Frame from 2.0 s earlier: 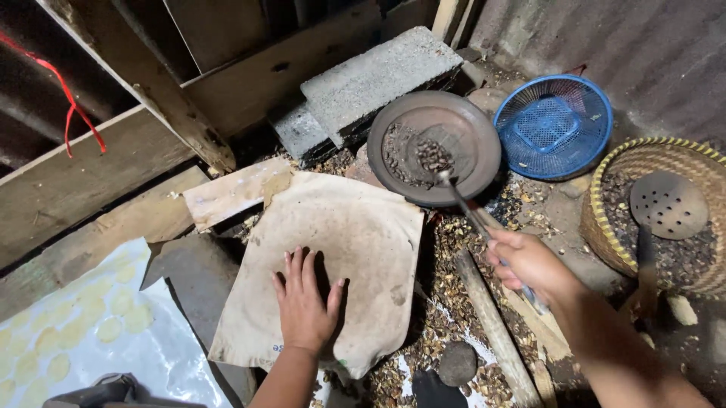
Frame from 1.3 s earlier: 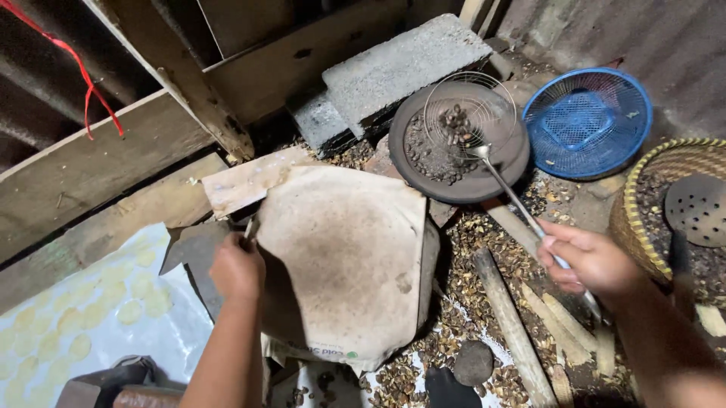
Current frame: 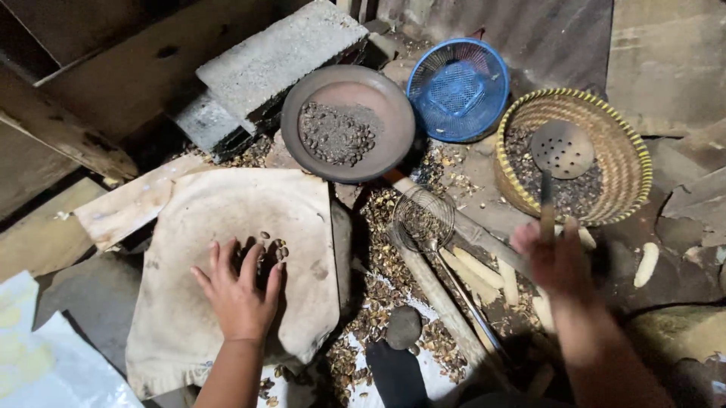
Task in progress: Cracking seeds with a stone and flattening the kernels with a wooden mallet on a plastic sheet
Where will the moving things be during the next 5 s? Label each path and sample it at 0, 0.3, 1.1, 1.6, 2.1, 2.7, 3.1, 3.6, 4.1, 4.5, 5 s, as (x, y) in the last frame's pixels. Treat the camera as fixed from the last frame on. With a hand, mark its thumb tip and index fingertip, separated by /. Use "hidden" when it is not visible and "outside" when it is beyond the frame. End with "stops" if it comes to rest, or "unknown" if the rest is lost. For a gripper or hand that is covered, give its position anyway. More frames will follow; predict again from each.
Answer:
perforated metal spatula: (548, 175) (582, 156) (365, 158) (403, 122) (382, 121) (378, 121) (383, 123) stops
round grey stone: (403, 328) (403, 328) (403, 328) (403, 328) (403, 328) (403, 328) (403, 328) (404, 335) (386, 296) (327, 236) (299, 230)
batch of dark roasted seeds: (268, 249) (262, 255) (265, 257) (265, 257) (265, 257) (265, 257) (265, 257) (257, 263) (279, 252) (285, 249) (275, 245)
left hand: (281, 268)/(260, 246) (272, 278)/(238, 249) (274, 284)/(238, 253) (274, 284)/(237, 255) (275, 285)/(239, 255) (276, 284)/(239, 257) (267, 283)/(240, 257) (236, 281)/(224, 260) (295, 262)/(291, 249) (292, 256)/(278, 235) (277, 254)/(264, 238)
right hand: (569, 226)/(537, 214) (553, 224)/(542, 231) (423, 188)/(411, 188) (445, 179)/(439, 168) (431, 194)/(426, 171) (439, 200)/(431, 173) (429, 193)/(425, 173) (422, 336)/(397, 334) (380, 292)/(365, 279) (322, 248)/(322, 222) (292, 241)/(291, 217)

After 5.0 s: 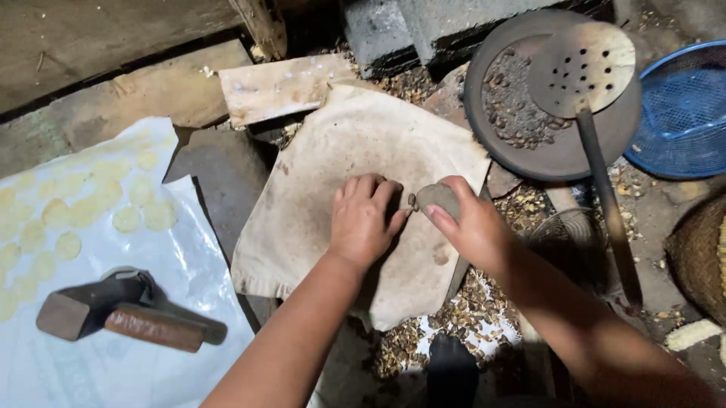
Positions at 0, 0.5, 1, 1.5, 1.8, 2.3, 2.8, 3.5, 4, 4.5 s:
round grey stone: (438, 202) (441, 210) (424, 187) (419, 188) (440, 184) (440, 198) (427, 184) (410, 186) (410, 210) (405, 182)
batch of dark roasted seeds: (403, 204) (406, 201) (388, 208) (392, 197) (404, 199) (401, 198) (395, 194) (377, 231) stops
left hand: (402, 215)/(395, 191) (391, 207)/(389, 195) (382, 205)/(380, 193) (394, 195)/(388, 193) (394, 197)/(389, 192) (395, 200)/(388, 191) (395, 200)/(390, 194) (374, 204)/(371, 190) (386, 202)/(380, 196) (370, 201)/(369, 191)
right hand: (428, 213)/(436, 184) (434, 222)/(440, 194) (419, 199)/(420, 168) (419, 199)/(420, 169) (435, 201)/(438, 170) (435, 212)/(439, 186) (423, 194)/(425, 170) (406, 205)/(407, 172) (416, 217)/(410, 187) (405, 198)/(407, 166)

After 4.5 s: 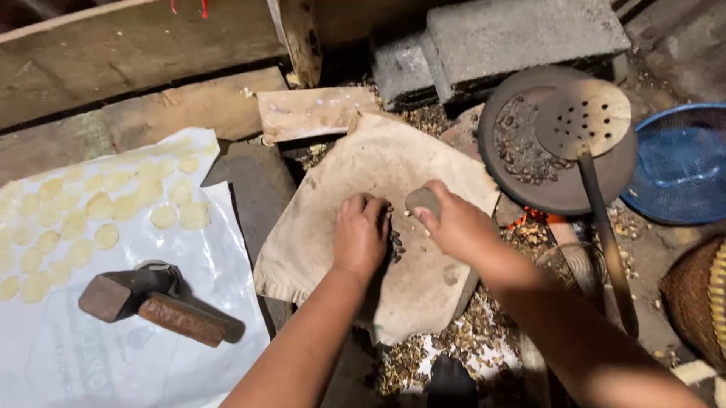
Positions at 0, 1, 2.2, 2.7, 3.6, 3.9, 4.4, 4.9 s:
round grey stone: (423, 204) (414, 197) (406, 205) (391, 198) (373, 194) (382, 219) (381, 202) (383, 216)
left hand: (388, 219)/(388, 211) (382, 217)/(380, 206) (381, 217)/(372, 211) (358, 222)/(363, 209) (341, 226)/(349, 212) (360, 217)/(355, 187) (359, 253)/(356, 238) (361, 209)/(355, 206)
right hand: (422, 218)/(424, 191) (415, 210)/(415, 188) (399, 218)/(401, 189) (391, 206)/(393, 184) (372, 205)/(375, 183) (383, 226)/(378, 201) (377, 208)/(379, 180) (384, 230)/(384, 204)

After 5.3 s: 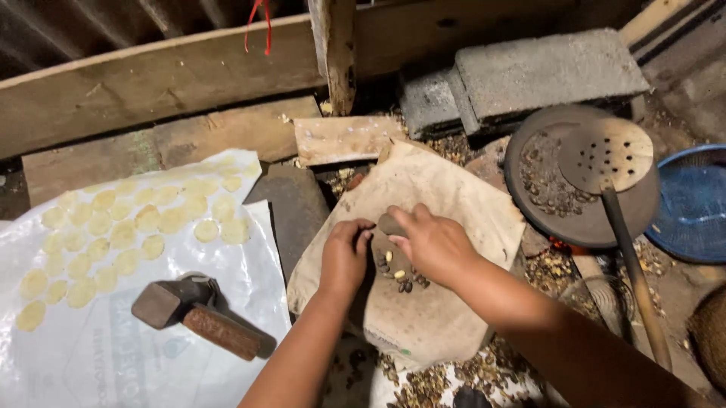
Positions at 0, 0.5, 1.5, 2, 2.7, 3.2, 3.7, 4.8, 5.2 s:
round grey stone: (392, 224) (410, 225) (413, 218) (420, 212) (457, 204) stops
left hand: (369, 229)/(372, 222) (373, 249)/(376, 242) (391, 217)/(396, 215) (392, 223)/(397, 218) outside outside (435, 283)/(433, 278) (459, 311)/(468, 293) (398, 258)/(393, 258)
right hand: (397, 233)/(395, 206) (410, 244)/(406, 218) (423, 225)/(414, 201) (419, 223)/(420, 200) (424, 237)/(418, 229) (483, 252)/(476, 248) (469, 258)/(467, 249) (479, 278)/(467, 270) (440, 241)/(438, 241)

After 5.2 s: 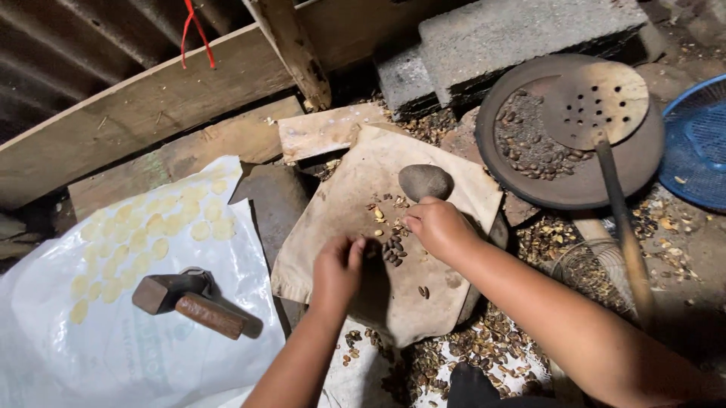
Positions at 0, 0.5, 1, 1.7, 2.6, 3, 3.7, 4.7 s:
mallet with wooden handle: (181, 300) (181, 300) (181, 300) (181, 300) (181, 300) (181, 300) (181, 300) (104, 220)
handful of pale yellow kernels: (378, 224) (378, 230) (343, 252) hidden (345, 284) (348, 273) hidden (177, 248)
left hand: (363, 242)/(360, 243) (368, 239)/(370, 235) (341, 250)/(356, 246) (367, 261)/(370, 254) (336, 261)/(348, 257) (331, 250)/(351, 239) (171, 334)/(213, 313) (168, 250)/(166, 249)
right hand: (409, 223)/(409, 222) (409, 223)/(409, 223) (405, 214)/(397, 206) (410, 237)/(412, 231) (376, 257)/(380, 253) (372, 265)/(373, 248) (271, 235)/(273, 218) (102, 261)/(137, 236)

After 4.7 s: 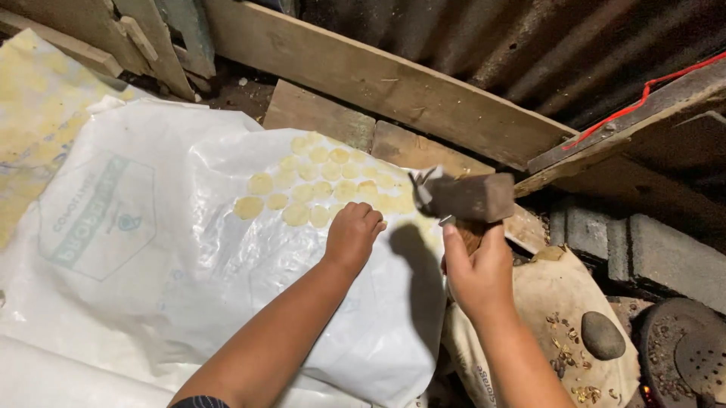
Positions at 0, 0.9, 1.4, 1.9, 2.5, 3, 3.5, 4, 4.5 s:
mallet with wooden handle: (468, 204) (458, 187) (394, 219) (381, 226) (382, 221) (428, 188) (365, 216) (383, 198) (364, 189)
handful of pale yellow kernels: (381, 224) (358, 233) (345, 237) (334, 239) (320, 240) (308, 239) (296, 239) hidden hidden
left hand: (385, 224)/(379, 220) (372, 227)/(369, 219) (347, 240)/(348, 234) (340, 234)/(336, 230) (324, 242)/(321, 236) (338, 242)/(334, 237) (298, 240)/(295, 233) (305, 240)/(308, 236) (305, 237)/(310, 228)
right hand: (436, 230)/(462, 229) (430, 207)/(450, 204) (393, 243)/(409, 235) (387, 257)/(400, 246) (385, 248)/(400, 239) (402, 214)/(411, 219) (364, 248)/(381, 237) (361, 228)/(373, 227) (360, 232)/(370, 221)

